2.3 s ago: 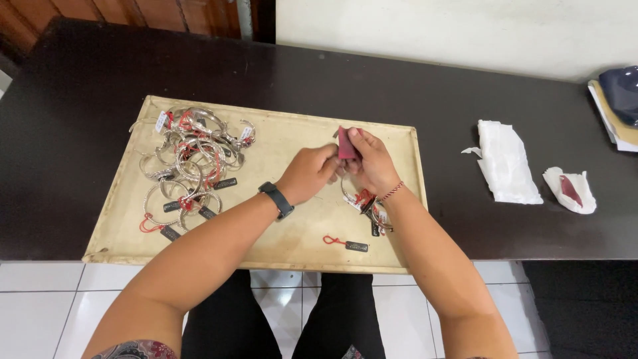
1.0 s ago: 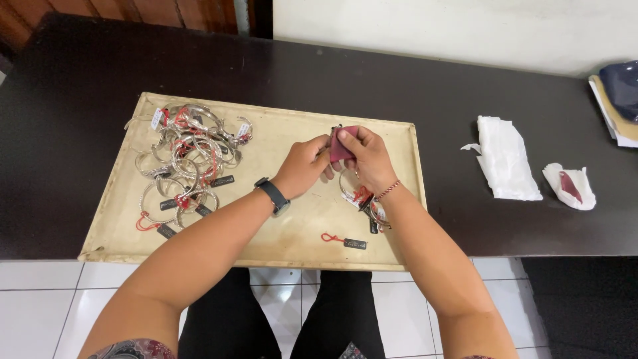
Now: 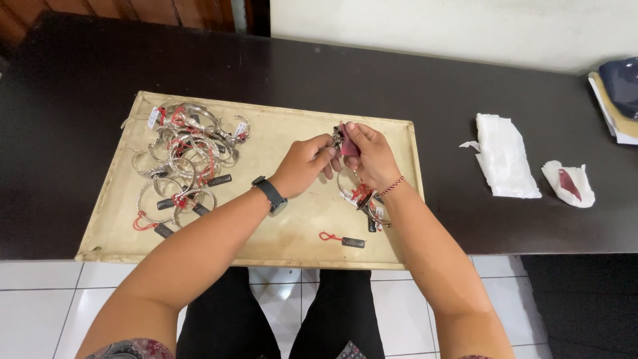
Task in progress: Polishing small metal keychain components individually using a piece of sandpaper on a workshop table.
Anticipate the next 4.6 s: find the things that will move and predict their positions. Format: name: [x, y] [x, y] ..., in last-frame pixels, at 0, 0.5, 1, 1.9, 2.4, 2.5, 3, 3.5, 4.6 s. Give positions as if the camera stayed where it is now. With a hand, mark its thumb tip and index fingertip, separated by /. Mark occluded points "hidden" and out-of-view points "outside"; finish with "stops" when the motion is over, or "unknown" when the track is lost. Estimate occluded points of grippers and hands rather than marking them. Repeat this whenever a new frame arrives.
maroon sandpaper piece: [348, 143] [336, 141] [342, 144] [347, 133] [347, 132] [350, 133] [354, 149] [349, 149] [339, 154]
left hand: [332, 151]/[340, 157] [323, 150]/[334, 156] [326, 147]/[333, 156] [332, 149]/[334, 161] [335, 150]/[334, 161] [332, 147]/[333, 158] [335, 152]/[335, 162] [331, 148]/[335, 154] [324, 142]/[328, 150]
right hand: [348, 123]/[348, 138] [341, 136]/[340, 135] [341, 137]/[341, 126] [352, 126]/[349, 128] [351, 126]/[351, 130] [349, 128]/[351, 127] [354, 138]/[353, 132] [351, 136]/[351, 129] [332, 145]/[337, 125]

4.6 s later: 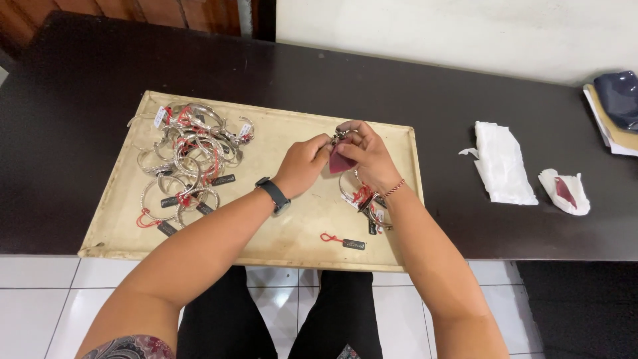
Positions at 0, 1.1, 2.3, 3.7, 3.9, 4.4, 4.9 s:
maroon sandpaper piece: [341, 158] [340, 147] [343, 148] [347, 129] stops
right hand: [334, 149]/[340, 129] [342, 137]/[344, 133] stops

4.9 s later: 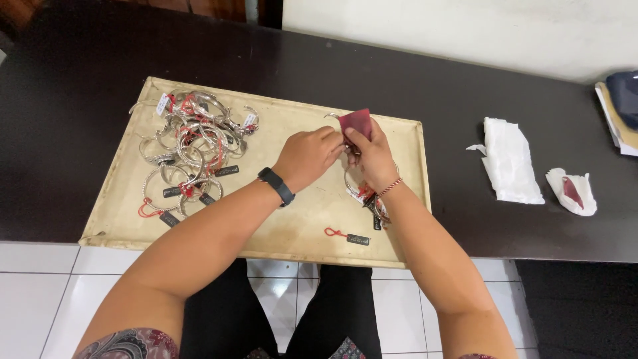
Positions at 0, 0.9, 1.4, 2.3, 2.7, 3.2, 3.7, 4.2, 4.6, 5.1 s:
silver bangle with ornament: [339, 131] [338, 131] [337, 131] [336, 127] [337, 129] [334, 126] [328, 125] [328, 122] [329, 120] [332, 124]
right hand: [348, 129]/[351, 128] [353, 125]/[353, 124] [353, 126]/[355, 125] [348, 127]/[348, 130] [350, 124]/[350, 128] [348, 128]/[351, 128] [343, 132]/[342, 139] [341, 132]/[342, 137] stops

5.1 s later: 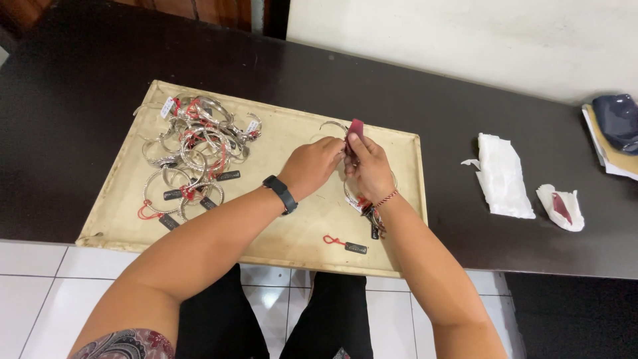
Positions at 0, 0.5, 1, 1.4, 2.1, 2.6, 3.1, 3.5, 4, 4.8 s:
maroon sandpaper piece: [355, 133] [355, 136] [352, 139] [354, 135] [358, 142] [351, 142] stops
silver bangle with ornament: [335, 135] [334, 133] [336, 130] [334, 132] [337, 146] [336, 151] [333, 154] stops
left hand: [340, 154]/[340, 153] [339, 151]/[339, 151] [339, 150]/[338, 150] [338, 150]/[339, 151] [335, 138]/[336, 148] [335, 143]/[338, 156] [331, 141]/[333, 156] [331, 144]/[334, 159] [331, 143]/[333, 157] [327, 140]/[327, 157]
right hand: [352, 136]/[347, 145] [351, 139]/[348, 144] [345, 142]/[347, 144] [349, 138]/[347, 143] [349, 147]/[356, 137] [347, 147]/[351, 145] [342, 149]/[345, 147] stops

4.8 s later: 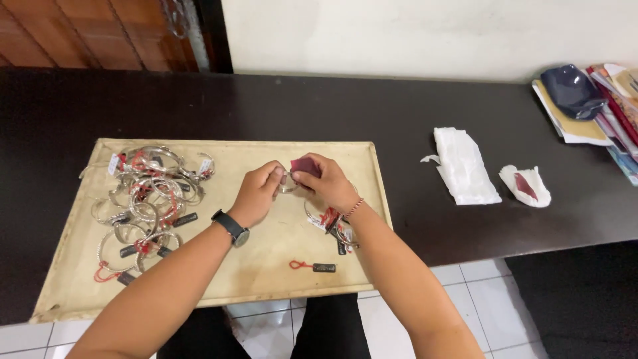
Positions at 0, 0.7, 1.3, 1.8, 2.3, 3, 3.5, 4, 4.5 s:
maroon sandpaper piece: [305, 168] [311, 167] [310, 164] [311, 166] [312, 166] [311, 167] [311, 167] [309, 165] [322, 171]
silver bangle with ornament: [286, 182] [291, 183] [300, 185] [292, 181] [299, 188] [298, 191] [293, 186] [296, 189] [288, 183]
left hand: [279, 167]/[284, 183] [284, 169]/[289, 177] [297, 179]/[295, 183] [288, 171]/[289, 176] [296, 180]/[295, 186] [297, 180]/[296, 186] [293, 172]/[293, 179] [297, 176]/[295, 183] [277, 164]/[282, 179]
right hand: [296, 174]/[296, 168] [298, 175]/[299, 170] [300, 169]/[302, 167] [297, 174]/[299, 169] [298, 171]/[303, 172] [299, 172]/[301, 173] [299, 173]/[299, 170] [300, 173]/[300, 171] [316, 165]/[311, 161]

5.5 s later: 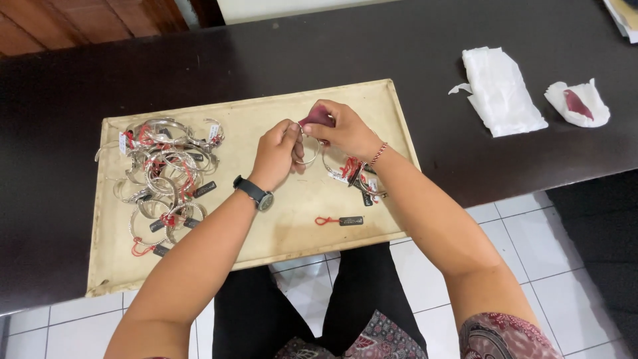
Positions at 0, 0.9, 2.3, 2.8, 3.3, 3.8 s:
silver bangle with ornament: [306, 146] [306, 142] [306, 142] [305, 143] [304, 143] [299, 135]
left hand: [294, 126]/[303, 143] [290, 122]/[301, 137] [293, 124]/[303, 139] [289, 123]/[299, 136] [291, 123]/[301, 137] [282, 119]/[293, 131]
right hand: [305, 130]/[308, 124] [304, 131]/[305, 120] [303, 128]/[307, 124] [304, 130]/[306, 122] [305, 127]/[308, 120] [316, 119]/[317, 103]

